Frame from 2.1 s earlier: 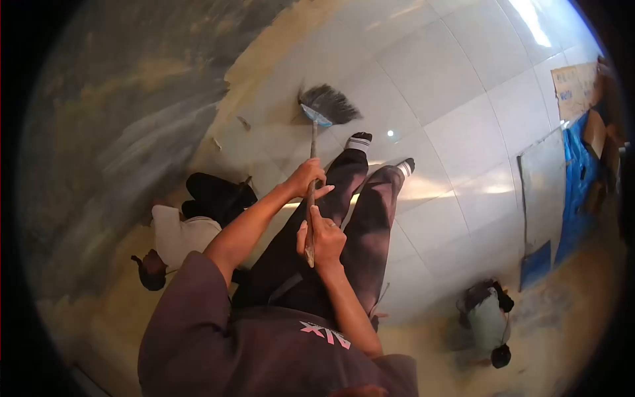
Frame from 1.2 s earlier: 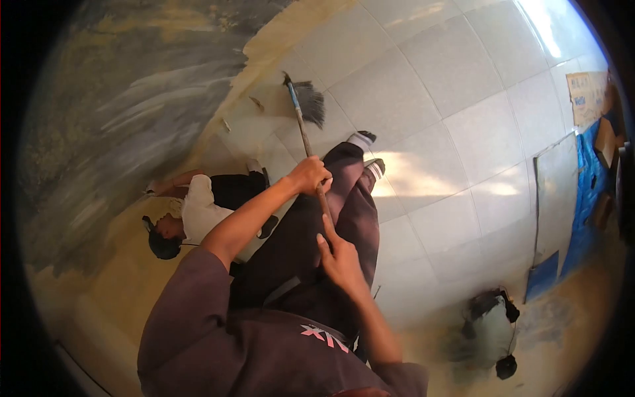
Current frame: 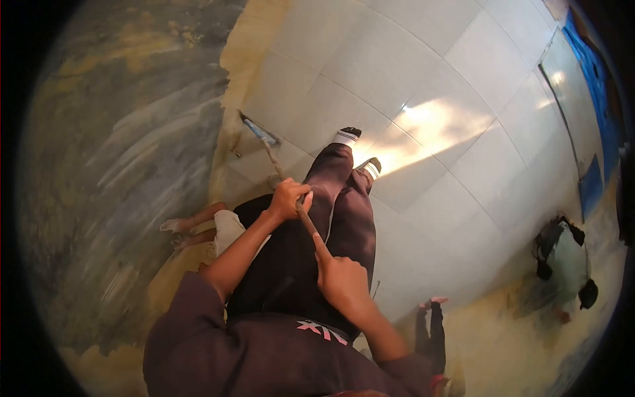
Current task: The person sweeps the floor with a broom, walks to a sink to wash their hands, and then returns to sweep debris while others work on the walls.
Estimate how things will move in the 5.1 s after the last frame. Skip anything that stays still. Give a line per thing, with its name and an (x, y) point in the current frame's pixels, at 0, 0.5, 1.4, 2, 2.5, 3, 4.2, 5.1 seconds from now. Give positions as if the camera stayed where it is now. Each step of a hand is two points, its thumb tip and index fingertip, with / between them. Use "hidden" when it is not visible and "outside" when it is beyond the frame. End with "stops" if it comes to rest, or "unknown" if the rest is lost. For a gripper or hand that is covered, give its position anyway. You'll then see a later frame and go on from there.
broom with blue head and wooden handle: (279, 171) (282, 192) (292, 144) (273, 176) (457, 208) (479, 243) (418, 323) (370, 366)
left hand: (309, 194)/(303, 196) (299, 211)/(292, 210) (301, 177)/(299, 177) (300, 199)/(294, 199) (439, 262)/(441, 260) (422, 252)/(430, 235) (432, 310)/(436, 301) (366, 383)/(368, 378)
right hand: (322, 263)/(320, 235) (298, 243)/(300, 221) (281, 250)/(284, 222) (312, 271)/(320, 254) (431, 308)/(435, 297) (444, 296)/(437, 297) (397, 329)/(394, 328) (370, 361)/(370, 359)

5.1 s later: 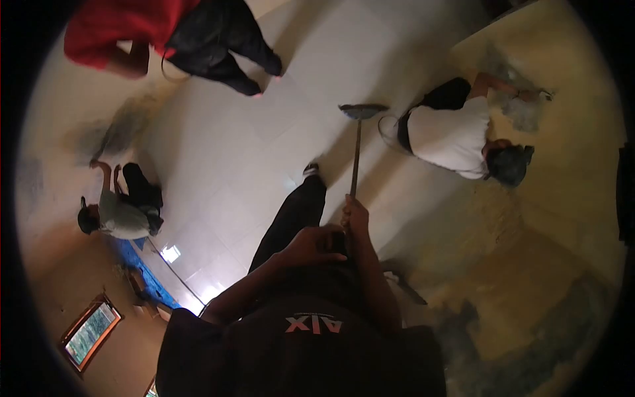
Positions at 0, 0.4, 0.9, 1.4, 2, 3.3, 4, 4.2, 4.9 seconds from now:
broom with blue head and wooden handle: (356, 164) (379, 84) (415, 2) outside outside outside stops
left hand: (340, 258)/(342, 234) (412, 98)/(415, 84) outside unknown
right hand: (347, 197)/(345, 199) (387, 69)/(384, 78) outside unknown

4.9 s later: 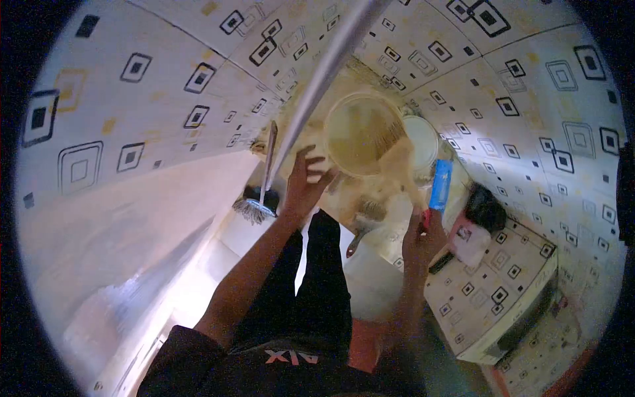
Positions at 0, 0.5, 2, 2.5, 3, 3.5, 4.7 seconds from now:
broom with blue head and wooden handle: (267, 174) (267, 174) (267, 174) (267, 174) (267, 174) (267, 174) (144, 340)
mop with silver pole and green tip: (310, 99) (310, 99) (282, 143) (219, 210) (222, 261) (284, 275) (273, 159)
wide paint-covered brush with red handle tip: (403, 171) (382, 143) (411, 182) (395, 176) (398, 140) (392, 139) (392, 139)
left hand: (334, 170)/(318, 150) (340, 164)/(319, 144) (261, 174)/(254, 164) (203, 235)/(205, 233) (185, 273)/(187, 271) (218, 297)/(215, 292) (213, 270)/(197, 251)
right hand: (418, 207)/(420, 212) (395, 155)/(402, 155) (445, 213)/(438, 208) (400, 206)/(403, 201) (384, 174)/(406, 164) (268, 191)/(276, 174) (117, 387)/(120, 376)

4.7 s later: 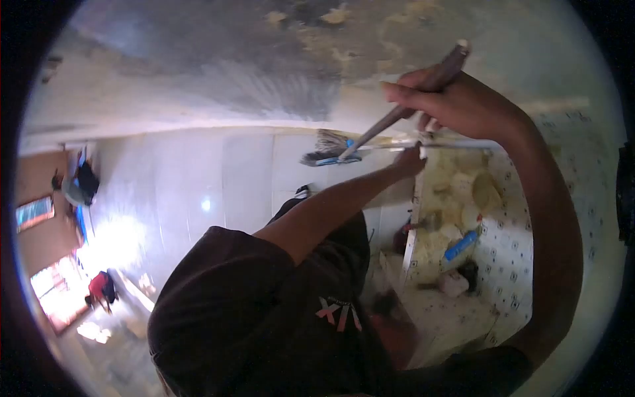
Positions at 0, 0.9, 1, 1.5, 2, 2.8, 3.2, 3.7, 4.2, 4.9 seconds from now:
broom with blue head and wooden handle: (379, 127) (249, 180) (222, 183) (159, 171) (129, 163) (103, 166) (115, 151) (136, 176) (128, 168) (156, 188)
mop with silver pole and green tip: (412, 146) (349, 147) stops
left hand: (426, 162)/(418, 143) (219, 252)/(220, 251) (212, 257)/(214, 257) (158, 232)/(161, 232) (136, 238)/(140, 239) (92, 202)/(93, 201) (99, 200)/(101, 200) (98, 206)/(100, 206) (101, 197)/(103, 197) (112, 208)/(114, 208)
right hand: (389, 97)/(402, 108) (246, 223)/(243, 199) (214, 228)/(208, 201) (150, 177)/(157, 175) (113, 163)/(120, 160) (91, 169)/(95, 169) (103, 156)/(106, 157) (115, 201)/(117, 208) (113, 179)/(116, 184) (130, 221)/(133, 230)

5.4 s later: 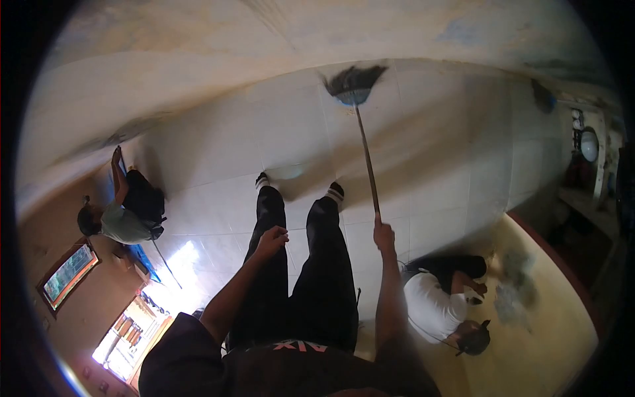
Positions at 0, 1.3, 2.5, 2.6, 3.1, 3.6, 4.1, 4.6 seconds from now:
broom with blue head and wooden handle: (364, 141) (402, 149) (443, 154) (453, 158) (521, 231) (494, 208) (529, 172) (444, 122)
left hand: (286, 237)/(286, 234) (289, 235)/(290, 233) (431, 212)/(436, 180) (446, 219)/(458, 195) (457, 214)/(458, 201) (469, 223)/(474, 199) (518, 204)/(520, 198) (433, 151)/(430, 145)
right hand: (378, 215)/(375, 232) (394, 228)/(404, 220) (443, 225)/(440, 230) (457, 246)/(451, 255) (491, 263)/(495, 261) (475, 267)/(481, 259) (520, 242)/(519, 236) (452, 181)/(450, 181)

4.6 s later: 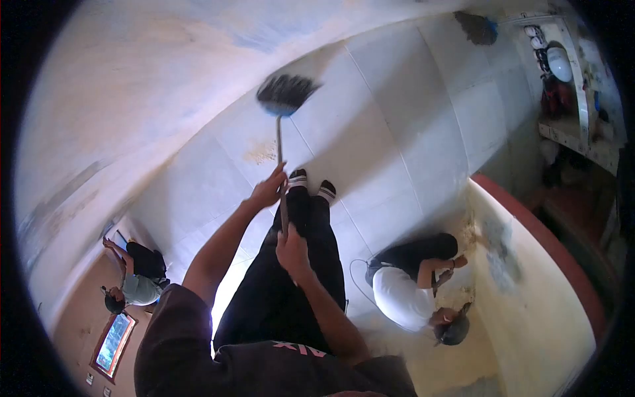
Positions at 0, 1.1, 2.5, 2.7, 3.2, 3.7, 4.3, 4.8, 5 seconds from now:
broom with blue head and wooden handle: (280, 159) (254, 223) (230, 229) (237, 242) (160, 251) (187, 232) (178, 273) (204, 264) (205, 266)
left hand: (288, 186)/(284, 182) (278, 255)/(273, 252) (253, 240)/(247, 228) (268, 265)/(262, 254) (177, 246)/(171, 246) (221, 254)/(215, 247) (199, 272)/(196, 272) (234, 280)/(232, 271) (233, 292)/(234, 282)
right hand: (281, 232)/(287, 227) (270, 306)/(277, 298) (250, 273)/(252, 266) (269, 301)/(270, 293) (179, 262)/(182, 261) (208, 278)/(212, 273) (194, 290)/(196, 286) (211, 316)/(214, 310) (217, 325)/(220, 319)

